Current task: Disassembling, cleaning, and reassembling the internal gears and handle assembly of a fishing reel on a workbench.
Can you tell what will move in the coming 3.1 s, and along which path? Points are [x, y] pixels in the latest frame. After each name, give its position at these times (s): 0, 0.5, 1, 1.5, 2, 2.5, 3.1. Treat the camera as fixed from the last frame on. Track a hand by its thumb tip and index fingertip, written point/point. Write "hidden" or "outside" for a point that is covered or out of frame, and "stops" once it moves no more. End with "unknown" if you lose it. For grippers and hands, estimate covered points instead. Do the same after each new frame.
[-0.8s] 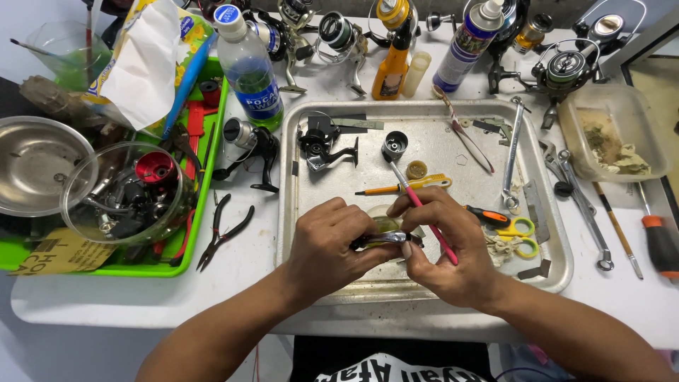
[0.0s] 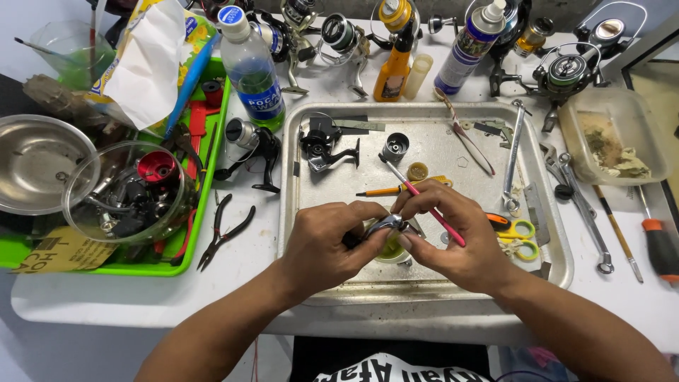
chrome fishing reel handle: [386, 224] [388, 225] [392, 230] [399, 225] [396, 233] [397, 242] [399, 242]
left hand: [390, 229]/[389, 218] [389, 229]/[382, 223] [391, 234]/[390, 225] [392, 230]/[399, 214] [381, 235]/[390, 223] stops
right hand: [395, 238]/[400, 218] [394, 241]/[400, 217] [400, 243]/[405, 222] [400, 232]/[401, 214] [396, 240]/[395, 222] [396, 251]/[396, 232] [397, 251]/[399, 230]

